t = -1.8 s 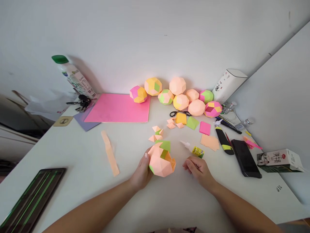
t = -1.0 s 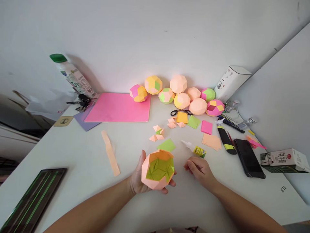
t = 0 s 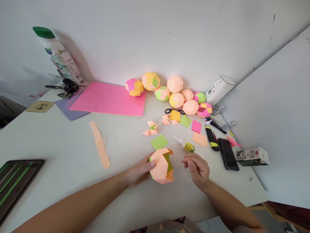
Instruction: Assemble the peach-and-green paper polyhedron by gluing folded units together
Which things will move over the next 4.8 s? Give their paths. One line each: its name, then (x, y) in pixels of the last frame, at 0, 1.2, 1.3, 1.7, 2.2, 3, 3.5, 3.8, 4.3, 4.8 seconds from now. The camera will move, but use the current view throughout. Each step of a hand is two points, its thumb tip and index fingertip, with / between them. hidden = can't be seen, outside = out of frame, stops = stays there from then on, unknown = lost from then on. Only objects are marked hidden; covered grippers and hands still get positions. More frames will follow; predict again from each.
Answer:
glue bottle with yellow-green label: (187, 146) (187, 146) (187, 146) (184, 144) (195, 150) (184, 158) (184, 161) (186, 158) (184, 164) (185, 162)
left hand: (156, 162)/(170, 155) (155, 163)/(171, 159) (154, 164)/(171, 162) (153, 158)/(169, 165) (153, 147)/(170, 160) (153, 146)/(170, 160) (153, 146)/(170, 163) (153, 145)/(171, 161) (154, 146)/(169, 164) (154, 146)/(169, 164)
right hand: (189, 162)/(181, 163) (175, 150)/(174, 149) (180, 144)/(180, 141) (187, 149)/(186, 145) (194, 155)/(194, 142) (181, 163)/(185, 153) (182, 165)/(185, 156) (182, 162)/(185, 154) (180, 170)/(183, 159) (181, 168)/(183, 158)

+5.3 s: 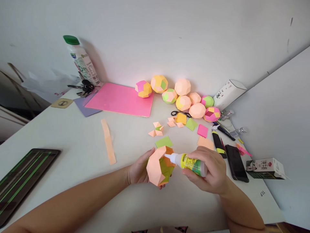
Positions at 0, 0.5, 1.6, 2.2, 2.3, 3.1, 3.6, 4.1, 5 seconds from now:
open peach-and-green paper polyhedron: (160, 166) (159, 166) (159, 165) (160, 164) (160, 165) (160, 165) (161, 173) (161, 164) (162, 173)
glue bottle with yellow-green label: (189, 163) (189, 163) (186, 166) (187, 165) (188, 164) (188, 164) (199, 139) (172, 123) (186, 138)
small folded peach paper unit: (159, 133) (159, 133) (159, 133) (159, 133) (159, 133) (159, 133) (159, 133) (159, 133) (173, 141)
left hand: (158, 146)/(172, 168) (155, 145)/(171, 171) (156, 146)/(171, 172) (155, 145)/(171, 171) (155, 145)/(171, 171) (155, 145)/(170, 172) (158, 150)/(172, 177) (154, 145)/(172, 165) (155, 157)/(174, 165)
right hand: (184, 169)/(188, 159) (184, 170)/(188, 159) (180, 175)/(185, 162) (181, 172)/(186, 160) (182, 171)/(187, 160) (181, 172)/(187, 160) (199, 141)/(200, 132) (171, 126)/(172, 127) (189, 139)/(180, 140)

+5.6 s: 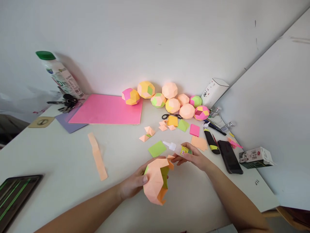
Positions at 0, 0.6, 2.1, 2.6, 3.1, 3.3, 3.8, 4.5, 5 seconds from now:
open peach-and-green paper polyhedron: (157, 181) (160, 188) (161, 190) (161, 190) (161, 190) (161, 190) (161, 191) (159, 187) (152, 164)
glue bottle with yellow-green label: (181, 150) (179, 150) (175, 146) (175, 147) (174, 148) (174, 148) (174, 147) (176, 145) (180, 132)
left hand: (149, 179)/(167, 160) (153, 187)/(171, 161) (153, 202)/(168, 165) (154, 200)/(168, 164) (153, 202)/(169, 164) (154, 202)/(169, 165) (153, 201)/(168, 165) (153, 189)/(170, 163) (142, 151)/(160, 154)
right hand: (182, 153)/(181, 151) (180, 154)/(180, 149) (170, 148)/(180, 147) (169, 151)/(180, 149) (169, 151)/(179, 149) (168, 152)/(179, 150) (168, 151)/(179, 149) (170, 149)/(181, 147) (180, 133)/(185, 136)

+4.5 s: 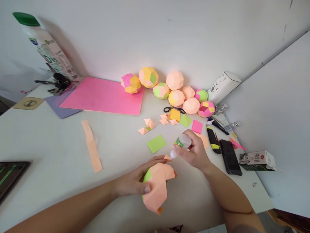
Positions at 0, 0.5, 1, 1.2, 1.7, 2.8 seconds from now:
open peach-and-green paper polyhedron: (157, 187) (151, 160) (150, 164) (148, 167) (148, 172) (153, 165)
glue bottle with yellow-green label: (181, 144) (184, 129) (179, 143) (182, 140) stops
small folded peach paper unit: (168, 158) (168, 158) (169, 158) (170, 158) (168, 157) (162, 164)
left hand: (152, 190)/(170, 161) (141, 146)/(160, 150) (140, 147)/(160, 154) (138, 150)/(159, 157) (136, 154)/(160, 160) (141, 158)/(167, 161)
right hand: (173, 147)/(184, 146) (184, 130)/(188, 133) (178, 145)/(182, 147) (179, 150)/(181, 149) (168, 157)/(170, 156) (159, 168)/(163, 168)

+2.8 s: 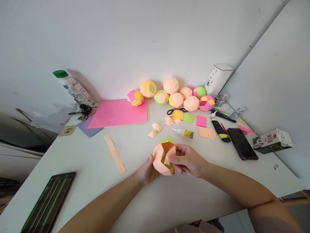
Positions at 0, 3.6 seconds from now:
small folded peach paper unit: (170, 155) (174, 163)
left hand: (152, 153)/(176, 154) (162, 166)/(170, 146)
right hand: (168, 157)/(172, 158) (172, 170)/(177, 170)

